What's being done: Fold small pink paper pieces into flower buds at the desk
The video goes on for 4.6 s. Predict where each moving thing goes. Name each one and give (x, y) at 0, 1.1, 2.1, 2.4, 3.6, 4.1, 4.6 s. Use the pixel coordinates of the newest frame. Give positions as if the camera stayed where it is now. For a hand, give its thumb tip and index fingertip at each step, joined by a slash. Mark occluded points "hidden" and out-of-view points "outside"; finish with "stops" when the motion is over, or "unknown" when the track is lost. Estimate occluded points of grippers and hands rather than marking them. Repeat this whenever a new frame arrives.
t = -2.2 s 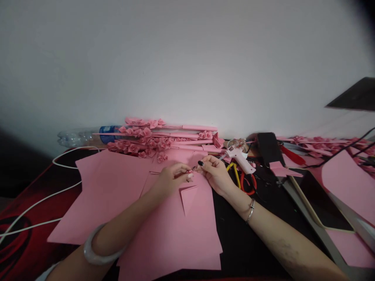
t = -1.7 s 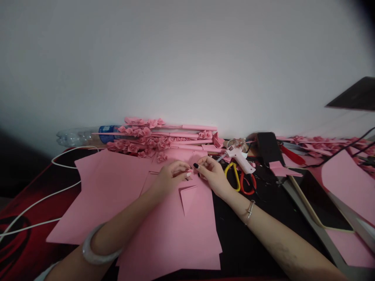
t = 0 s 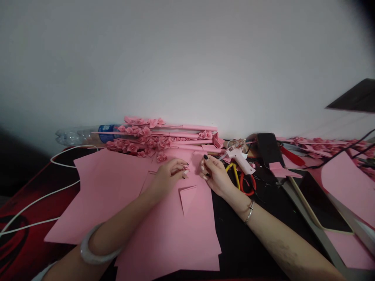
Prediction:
left hand: (186, 171)/(187, 166) (190, 175)/(190, 168) (191, 178)/(191, 175) (190, 177)/(192, 175) (190, 177)/(190, 167) (190, 177)/(190, 168) (188, 169)/(185, 166)
right hand: (205, 158)/(204, 164) (192, 170)/(193, 170) (192, 168)/(198, 174) (191, 170)/(198, 175) (191, 172)/(193, 171) (191, 170)/(197, 175) (192, 172)/(194, 170)

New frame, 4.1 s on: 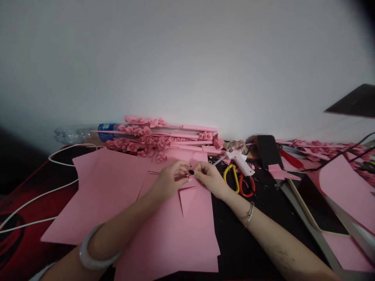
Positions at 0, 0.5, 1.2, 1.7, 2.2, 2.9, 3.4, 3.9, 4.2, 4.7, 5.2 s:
left hand: (190, 178)/(190, 168) (188, 169)/(185, 166) (190, 171)/(187, 169) (189, 173)/(188, 171) stops

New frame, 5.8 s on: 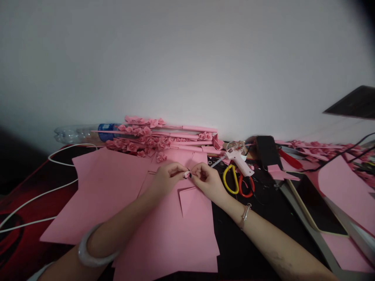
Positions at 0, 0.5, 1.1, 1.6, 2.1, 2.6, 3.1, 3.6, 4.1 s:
small pink paper bud: (187, 174) (187, 174) (187, 174) (187, 174) (187, 174) (188, 171) (164, 153) hidden hidden
left hand: (186, 174)/(188, 173) (186, 173)/(188, 173) (186, 173)/(188, 173) (187, 173)/(188, 173) (186, 173)/(188, 173) (189, 174)/(188, 170) (166, 154)/(167, 151) (179, 166)/(182, 164) (174, 162)/(177, 162)
right hand: (192, 175)/(193, 175) (192, 175)/(193, 175) (192, 175)/(193, 175) (192, 175)/(193, 175) (193, 175)/(193, 174) (194, 172)/(192, 172) (200, 166)/(195, 169) (199, 168)/(196, 165) (184, 192)/(193, 187)

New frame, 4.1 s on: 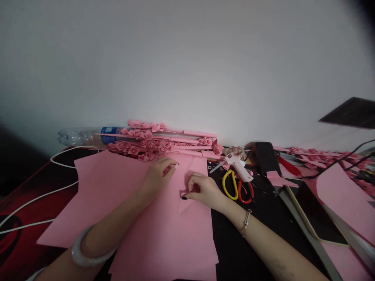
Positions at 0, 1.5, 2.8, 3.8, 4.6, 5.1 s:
folded pink paper piece: (186, 201) (187, 192) stops
pink paper square: hidden (198, 165) (193, 167) (197, 164) (196, 165) (190, 171)
left hand: (174, 166)/(177, 166) (170, 165)/(175, 160) (181, 170)/(183, 171) (160, 158)/(163, 145) (168, 162)/(173, 156) (184, 176)/(180, 183)
right hand: (183, 196)/(192, 192) (199, 172)/(196, 183) (207, 165)/(207, 177) (211, 163)/(210, 174) (210, 164)/(209, 174) (202, 168)/(203, 179)

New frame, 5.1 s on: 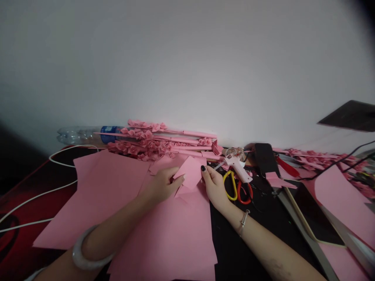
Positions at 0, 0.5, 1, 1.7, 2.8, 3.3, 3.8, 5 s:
pink paper square: (190, 171) (189, 184) (190, 185) (189, 184) (193, 170) (192, 170) (191, 168) (187, 167)
left hand: (184, 176)/(180, 183) (193, 183)/(183, 189) (194, 189)/(185, 190) (194, 186)/(186, 191) (162, 162)/(156, 171) (174, 165)/(175, 155) (187, 173)/(184, 178) (185, 169)/(190, 169)
right hand: (202, 168)/(203, 179) (186, 195)/(194, 193) (188, 192)/(191, 193) (186, 197)/(192, 193) (206, 172)/(206, 181) (204, 173)/(203, 181) (205, 173)/(197, 166) (193, 182)/(185, 167)

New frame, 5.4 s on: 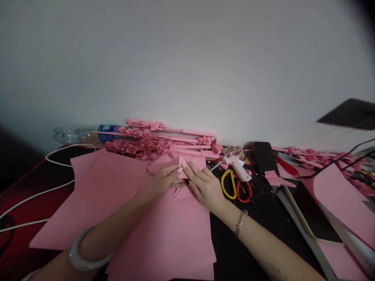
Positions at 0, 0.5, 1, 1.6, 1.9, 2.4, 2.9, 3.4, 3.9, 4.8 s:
pink paper square: (185, 165) (185, 165) (185, 165) (187, 174) (188, 178) (188, 177) (186, 171) (188, 179) (191, 189) (190, 182)
left hand: (185, 168)/(189, 168) (185, 169)/(189, 168) (185, 169)/(190, 167) (188, 175)/(190, 174) (188, 176)/(189, 167) (191, 179)/(185, 184) (187, 173)/(181, 180) (188, 180)/(181, 186) (189, 187)/(181, 193) (188, 183)/(180, 188)
right hand: (191, 181)/(183, 167) (191, 181)/(183, 167) (190, 181)/(183, 167) (191, 176)/(196, 181) (190, 178)/(198, 184) (191, 178)/(199, 184) (192, 173)/(200, 185) (189, 178)/(198, 183) (191, 176)/(200, 183) (192, 174)/(199, 183)

